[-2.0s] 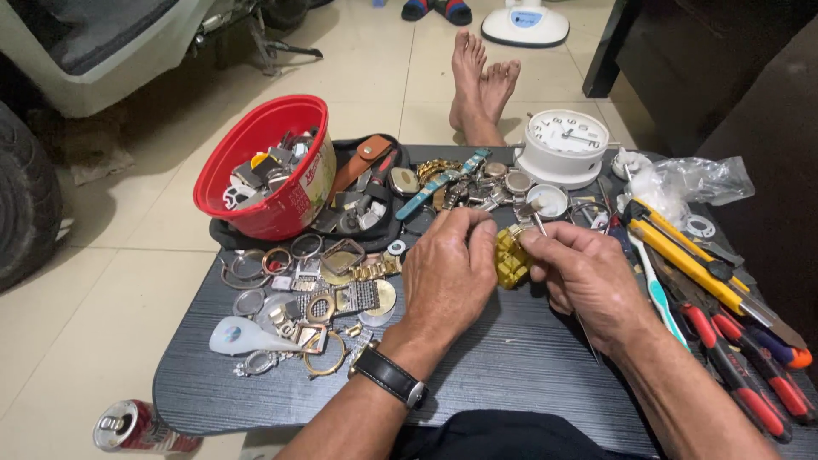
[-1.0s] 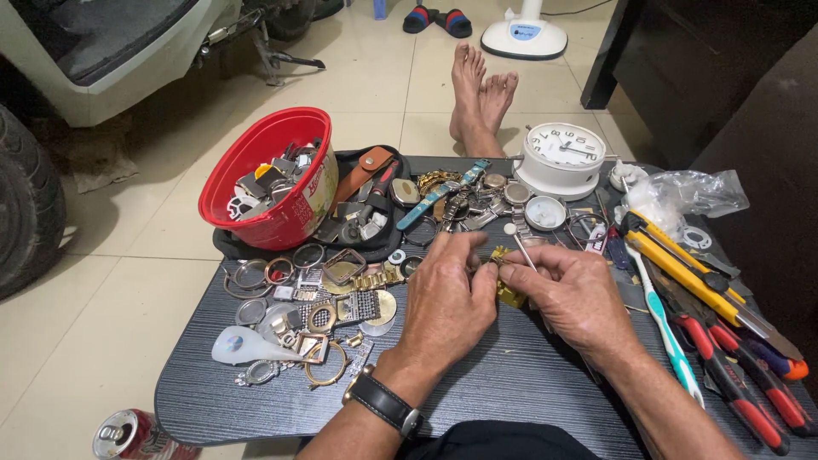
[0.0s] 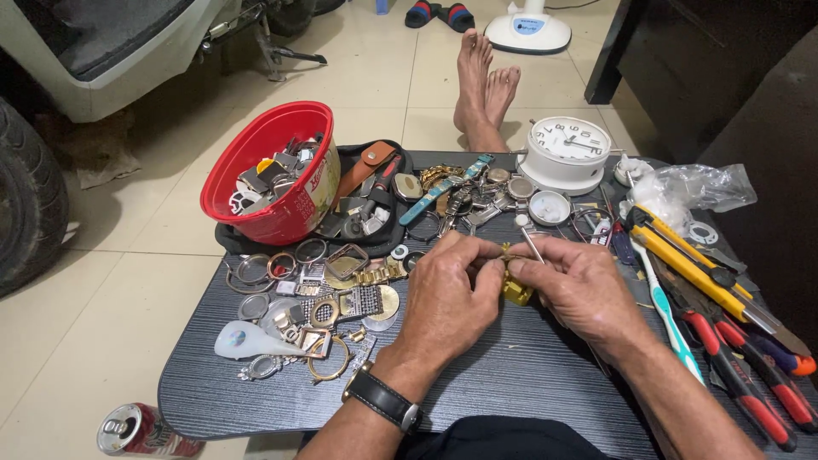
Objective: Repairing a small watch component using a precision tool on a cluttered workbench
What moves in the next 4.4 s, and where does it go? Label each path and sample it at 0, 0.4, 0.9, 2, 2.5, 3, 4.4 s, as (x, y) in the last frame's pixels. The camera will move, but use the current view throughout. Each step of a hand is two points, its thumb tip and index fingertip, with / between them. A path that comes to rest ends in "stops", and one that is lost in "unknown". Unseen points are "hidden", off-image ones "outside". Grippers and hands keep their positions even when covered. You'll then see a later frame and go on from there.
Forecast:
left hand: (488, 267)/(498, 258) (490, 272)/(497, 270) (491, 270)/(496, 272) (485, 240)/(494, 235) (480, 241)/(488, 240) (478, 240)/(486, 240) (492, 267)/(497, 266)
right hand: (517, 271)/(508, 253) (526, 269)/(515, 257) (526, 271)/(515, 258) (520, 265)/(525, 254) stops

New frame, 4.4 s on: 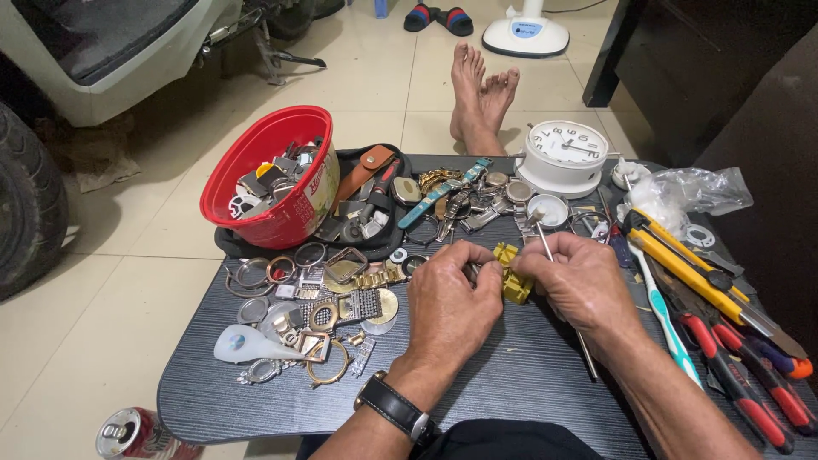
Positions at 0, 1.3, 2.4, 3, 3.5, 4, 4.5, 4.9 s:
small watchmaker's hammer: (547, 249) (547, 250) (546, 249) (546, 232) (549, 232) (546, 235) (556, 226) (537, 250)
yellow plastic watch band holder: (513, 276) (513, 276) (517, 280) (524, 275) (527, 275) (529, 276) (526, 277) (520, 283)
thin metal pin punch: hidden (485, 237) (497, 237) (516, 238) (518, 241) (522, 241) hidden hidden
left hand: (490, 269)/(494, 268) (502, 244)/(495, 243) (509, 245)/(503, 239) (515, 251)/(513, 248) (515, 251)/(515, 246) (518, 253)/(517, 245) (517, 255)/(515, 248) (513, 257)/(510, 249)
right hand: (519, 266)/(521, 257) (526, 265)/(523, 254) (525, 266)/(522, 255) (554, 246)/(545, 245) (569, 243)/(562, 246) (567, 241)/(563, 236) (574, 235)/(569, 234) (529, 267)/(520, 254)

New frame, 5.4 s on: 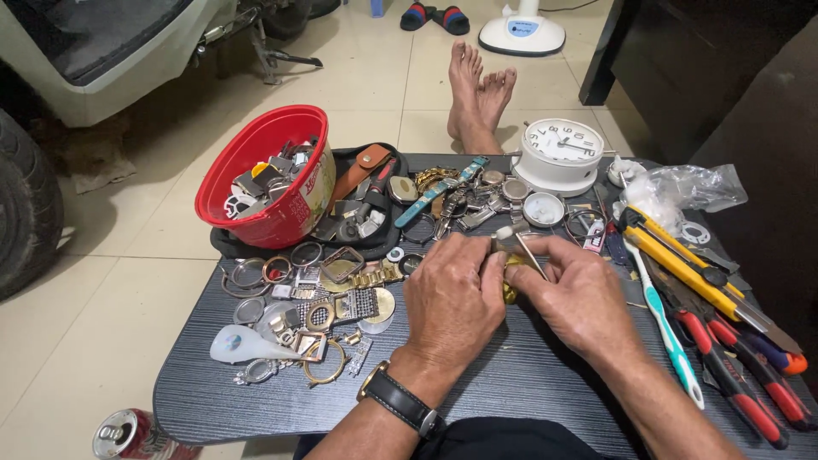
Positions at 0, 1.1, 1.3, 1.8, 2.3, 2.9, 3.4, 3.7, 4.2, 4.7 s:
small watchmaker's hammer: (532, 258) (536, 240) (534, 240) (531, 246) (534, 248) (519, 250) (540, 251) (542, 253) (544, 253) (531, 254)
left hand: (500, 255)/(494, 255) (498, 259)/(495, 257) (499, 260)/(495, 258) (499, 266)/(495, 261) (497, 266)/(492, 264) (492, 275)/(496, 271) (484, 275)/(490, 269) (478, 268)/(484, 267) (491, 265)/(497, 268) (506, 254)/(508, 259)
right hand: (513, 278)/(514, 253) (558, 247)/(552, 236) (556, 250)/(551, 234) (553, 256)/(544, 240) (543, 267)/(535, 255) (491, 249)/(503, 252) (512, 269)/(526, 282) (515, 265)/(528, 277) (510, 268)/(529, 275) (517, 267)/(514, 265)

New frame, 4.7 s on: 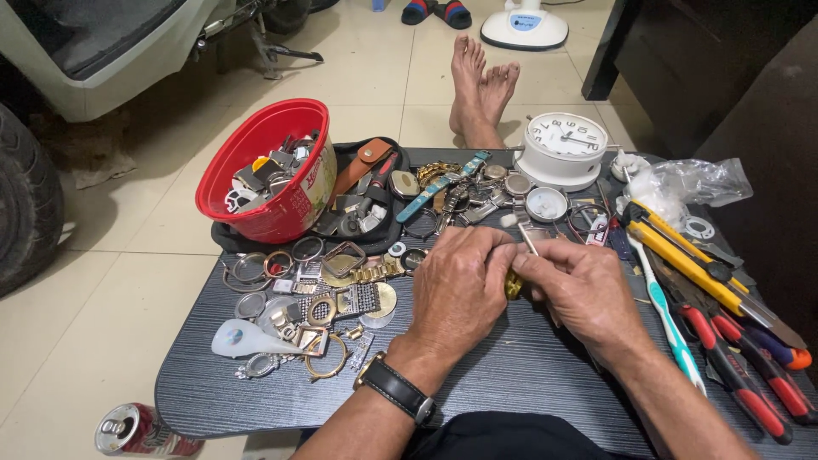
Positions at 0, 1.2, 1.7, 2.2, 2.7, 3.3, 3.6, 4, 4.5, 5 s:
small watchmaker's hammer: (532, 247) (538, 242) (532, 245) (528, 243) (527, 243) (558, 245) (523, 250) (531, 251) (519, 251) (534, 243)
yellow plastic watch band holder: (514, 277) (505, 271) (502, 277) (498, 275) (496, 267) (502, 257) (498, 249) stops
metal watch band piece: hidden (506, 237) (506, 247) hidden hidden hidden (489, 246) (490, 247) (495, 252) (501, 251)
left hand: (507, 247)/(509, 251) (492, 242)/(500, 228) (493, 246)/(500, 240) (494, 248)/(496, 224) (479, 241)/(476, 212) (469, 247)/(467, 220) (478, 252)/(475, 223) (476, 248)/(470, 216) (483, 252)/(466, 211) (499, 269)/(507, 271)
right hand: (518, 260)/(515, 259) (515, 254)/(509, 248) (507, 258)/(503, 258) (502, 257)/(501, 264) (510, 253)/(504, 267) (527, 253)/(532, 248) (493, 262)/(498, 252) (501, 259)/(504, 255) (494, 264)/(495, 264) (513, 251)/(507, 259)

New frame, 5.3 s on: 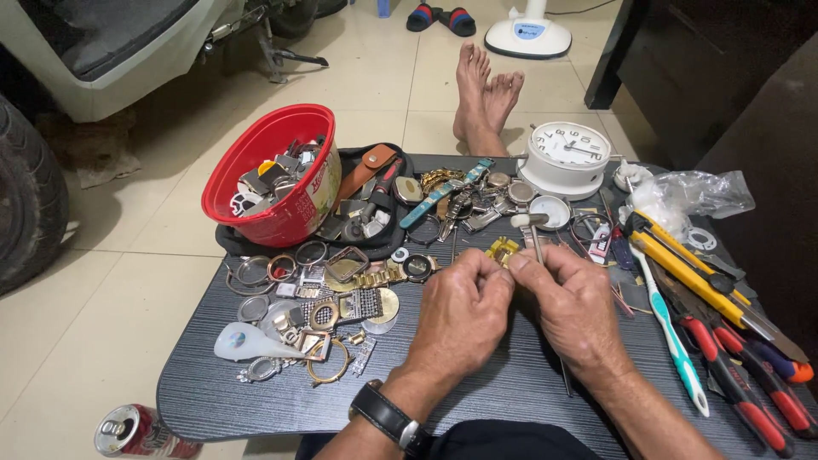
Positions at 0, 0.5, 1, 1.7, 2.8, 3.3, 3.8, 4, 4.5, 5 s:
small watchmaker's hammer: (538, 250) (539, 251) (535, 258) (531, 259) (555, 259) (568, 257) (557, 259) stops
yellow plastic watch band holder: (504, 253) (504, 253) (504, 253) (504, 253) (508, 268) (512, 274) stops
left hand: (503, 277)/(502, 295) (500, 274)/(499, 292) (491, 255)/(500, 270) (471, 249)/(481, 252) (479, 243)/(485, 227) (485, 249)/(494, 234) (499, 259)/(506, 238) (508, 264)/(506, 241) (507, 259)/(519, 251) (506, 263)/(510, 252)
right hand: (518, 265)/(507, 275) (514, 264)/(505, 277) (504, 259)/(503, 277) (500, 273)/(505, 271) (509, 271)/(540, 243) (530, 256)/(558, 229) (524, 263)/(544, 235) stops

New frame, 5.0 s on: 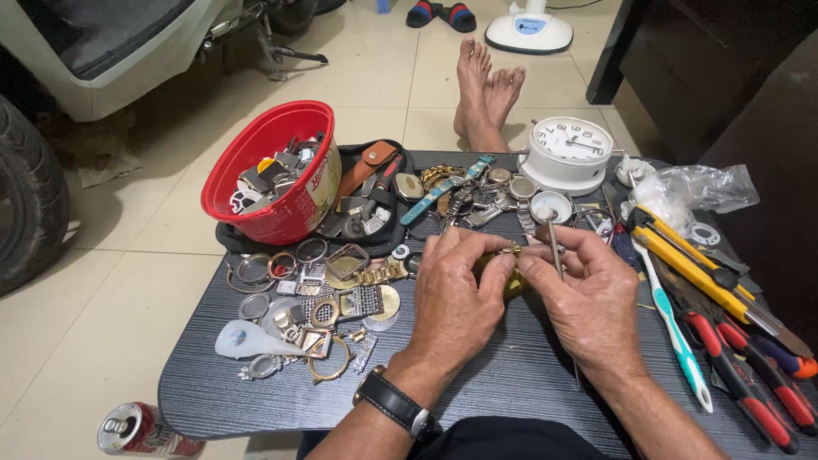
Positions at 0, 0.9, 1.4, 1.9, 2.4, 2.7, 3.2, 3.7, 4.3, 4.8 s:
small watchmaker's hammer: (556, 253) (546, 258) (546, 258) (546, 259) (547, 258) (583, 239) (558, 236) (526, 257) stops
yellow plastic watch band holder: (514, 273) (507, 272) (504, 274) (505, 273) (505, 273) (508, 271) (513, 276) (494, 275) stops
left hand: (506, 260)/(510, 249) (490, 255)/(496, 245) (480, 258)/(487, 251) (485, 264)/(493, 258) (475, 267)/(486, 258) (481, 253)/(486, 236) (492, 257)/(497, 266) (437, 242)/(445, 247) (475, 269)/(466, 229) (464, 258)/(466, 226)
right hand: (523, 264)/(542, 231) (516, 279)/(534, 234) (523, 278)/(536, 233) (521, 277)/(536, 233) (519, 268)/(536, 232) (569, 250)/(559, 238) (529, 251)/(528, 242) (499, 269)/(502, 262) (498, 275)/(501, 263) (503, 275)/(503, 263)

